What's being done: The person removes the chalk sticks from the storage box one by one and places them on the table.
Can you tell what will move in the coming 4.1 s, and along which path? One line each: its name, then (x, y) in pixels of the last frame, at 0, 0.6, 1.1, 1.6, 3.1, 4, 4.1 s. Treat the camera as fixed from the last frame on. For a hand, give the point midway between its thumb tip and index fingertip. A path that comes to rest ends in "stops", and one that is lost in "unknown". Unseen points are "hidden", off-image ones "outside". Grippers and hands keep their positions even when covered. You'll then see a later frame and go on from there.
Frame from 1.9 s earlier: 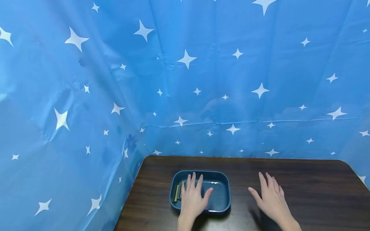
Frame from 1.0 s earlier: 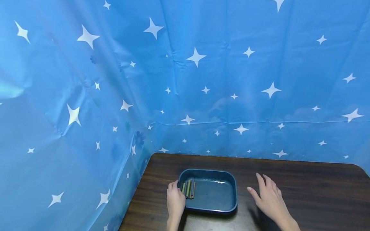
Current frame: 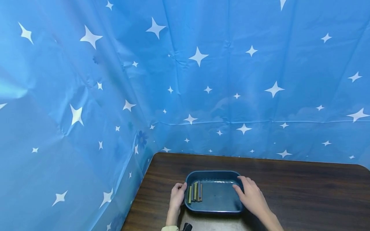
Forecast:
right hand: (228, 177) (208, 177) (202, 179) (198, 180) (197, 179) (199, 177) (202, 176)

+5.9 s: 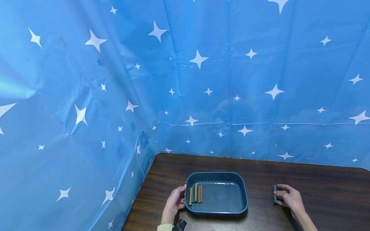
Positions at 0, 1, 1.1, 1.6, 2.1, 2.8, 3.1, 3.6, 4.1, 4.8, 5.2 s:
right hand: (265, 182) (265, 186) (265, 186) (267, 182) (272, 174) (251, 169) (241, 169) (224, 172) (210, 182) (201, 184) (198, 183)

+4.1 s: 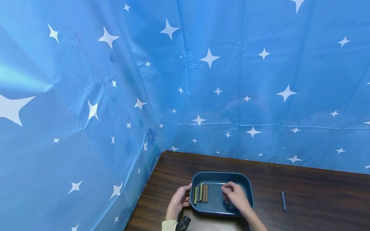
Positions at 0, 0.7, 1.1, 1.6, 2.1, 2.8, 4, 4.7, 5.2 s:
brown chalk stick: (206, 193) (206, 193) (206, 193) (204, 193) (203, 192) (206, 188) (239, 176) (266, 181) (277, 187)
right hand: (216, 182) (207, 184) (203, 183) (199, 185) (197, 185) (201, 179) (231, 166) (257, 171) (268, 177)

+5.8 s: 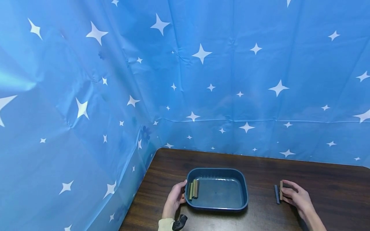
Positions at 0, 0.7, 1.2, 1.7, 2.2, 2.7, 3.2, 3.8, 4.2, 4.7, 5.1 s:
right hand: (269, 178) (269, 183) (274, 181) (274, 181) (275, 181) (269, 172) (248, 167) (221, 168) (208, 172) (198, 177) (193, 178)

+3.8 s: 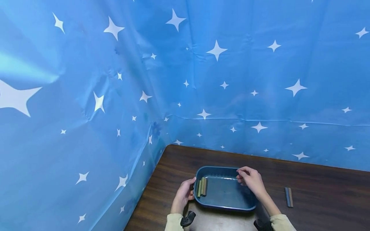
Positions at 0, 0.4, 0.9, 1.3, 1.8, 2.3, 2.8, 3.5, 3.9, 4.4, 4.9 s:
tan chalk stick: (205, 187) (205, 187) (205, 187) (206, 186) (206, 185) (206, 186) (225, 177) (261, 175) (279, 179) (295, 188) (297, 196)
right hand: (231, 167) (217, 171) (207, 175) (202, 176) (199, 178) (201, 178) (219, 168) (252, 165) (269, 169) (285, 178) (287, 185)

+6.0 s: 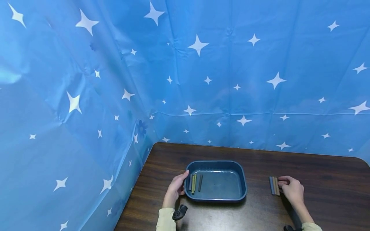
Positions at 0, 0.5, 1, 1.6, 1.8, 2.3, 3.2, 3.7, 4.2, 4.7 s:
right hand: (269, 176) (271, 172) (257, 164) (232, 164) (225, 166) (212, 166) (199, 172) (192, 173) (189, 175) (186, 176)

